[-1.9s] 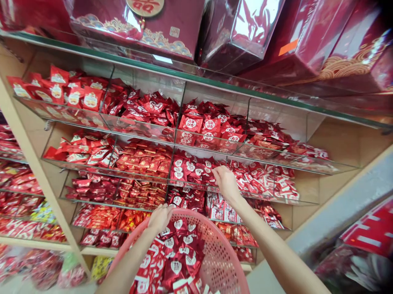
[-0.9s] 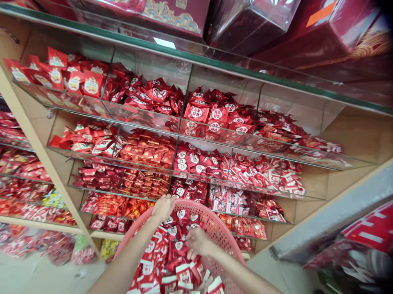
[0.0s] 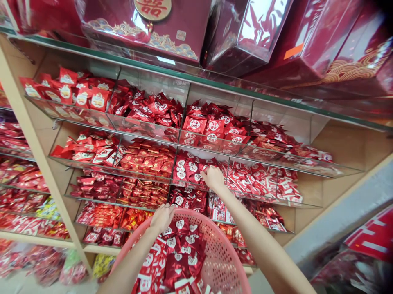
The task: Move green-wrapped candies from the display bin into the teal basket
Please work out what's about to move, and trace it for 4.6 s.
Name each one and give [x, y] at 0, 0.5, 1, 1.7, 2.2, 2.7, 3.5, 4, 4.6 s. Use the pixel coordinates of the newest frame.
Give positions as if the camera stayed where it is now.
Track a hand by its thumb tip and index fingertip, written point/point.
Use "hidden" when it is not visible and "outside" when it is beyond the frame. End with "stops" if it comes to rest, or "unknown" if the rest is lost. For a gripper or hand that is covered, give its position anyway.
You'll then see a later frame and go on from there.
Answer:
dark red candy packet: [199, 177] [196, 195] [176, 226] hidden hidden hidden hidden hidden hidden
dark red candy packet: hidden hidden hidden hidden [211, 176] [211, 178] [194, 226] stops
right hand: [203, 172]/[206, 175] [202, 189]/[204, 193] [179, 219]/[184, 223] unknown

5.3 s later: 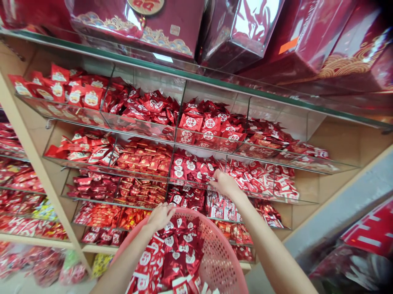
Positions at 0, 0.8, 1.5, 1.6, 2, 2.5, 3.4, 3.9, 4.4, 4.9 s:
pink plastic basket: [178, 263] [180, 267] [180, 268] [180, 268] [181, 268] [179, 265] [181, 270] [180, 271] [180, 270] [180, 265]
dark red candy packet: [212, 177] [209, 179] [180, 226] [179, 229] hidden hidden hidden hidden hidden hidden
dark red candy packet: hidden hidden hidden hidden hidden [203, 176] [199, 175] [189, 228] [190, 229] hidden
right hand: [212, 180]/[213, 178] [207, 179]/[213, 178] [180, 246]/[177, 238] [179, 245]/[176, 238] [175, 242]/[171, 240] [176, 234]/[176, 229] [196, 177]/[200, 171] [190, 240]/[188, 230] [192, 244]/[187, 236] [199, 181]/[199, 181]

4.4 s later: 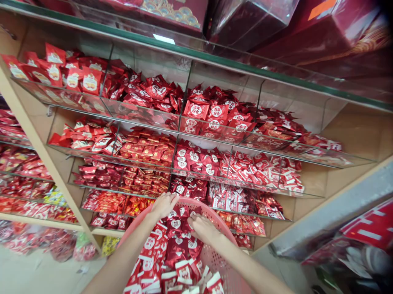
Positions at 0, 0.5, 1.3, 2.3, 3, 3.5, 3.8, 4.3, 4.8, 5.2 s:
dark red candy packet: hidden hidden [209, 165] [187, 237] [190, 229] hidden hidden hidden hidden hidden
dark red candy packet: hidden hidden hidden hidden hidden [209, 167] [209, 165] [196, 183] [188, 200] [188, 203]
right hand: [194, 232]/[189, 224] [202, 171]/[203, 172] [212, 167]/[211, 169] [184, 238]/[186, 241] [186, 231]/[187, 233] [212, 166]/[208, 161] [211, 162]/[206, 156] [204, 181]/[202, 181] [193, 207]/[191, 206] [194, 211]/[192, 209]

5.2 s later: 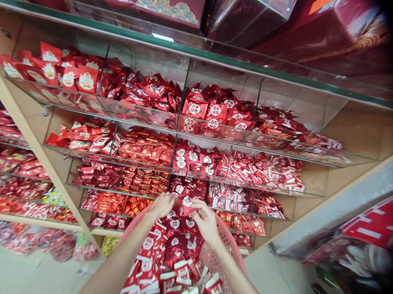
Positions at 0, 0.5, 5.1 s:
right hand: [193, 211]/[191, 209] [191, 213]/[191, 214] [188, 205]/[189, 210]

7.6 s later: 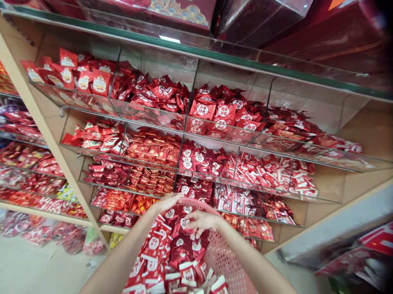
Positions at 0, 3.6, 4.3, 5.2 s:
right hand: [185, 228]/[182, 223] [197, 230]/[193, 226] [198, 190]/[197, 186] [207, 167]/[206, 158]

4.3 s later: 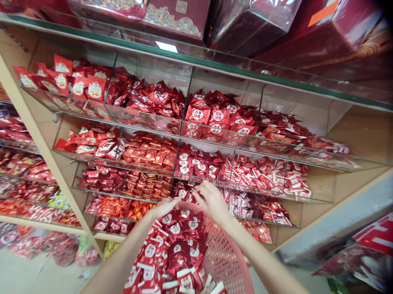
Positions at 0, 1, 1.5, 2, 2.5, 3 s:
dark red candy packet: hidden [204, 165] [186, 224] [184, 238] hidden hidden
right hand: [195, 194]/[194, 190] [203, 171]/[202, 161] [189, 235]/[184, 224] [185, 256]/[180, 251] [183, 249]/[180, 245] [196, 176]/[195, 178]

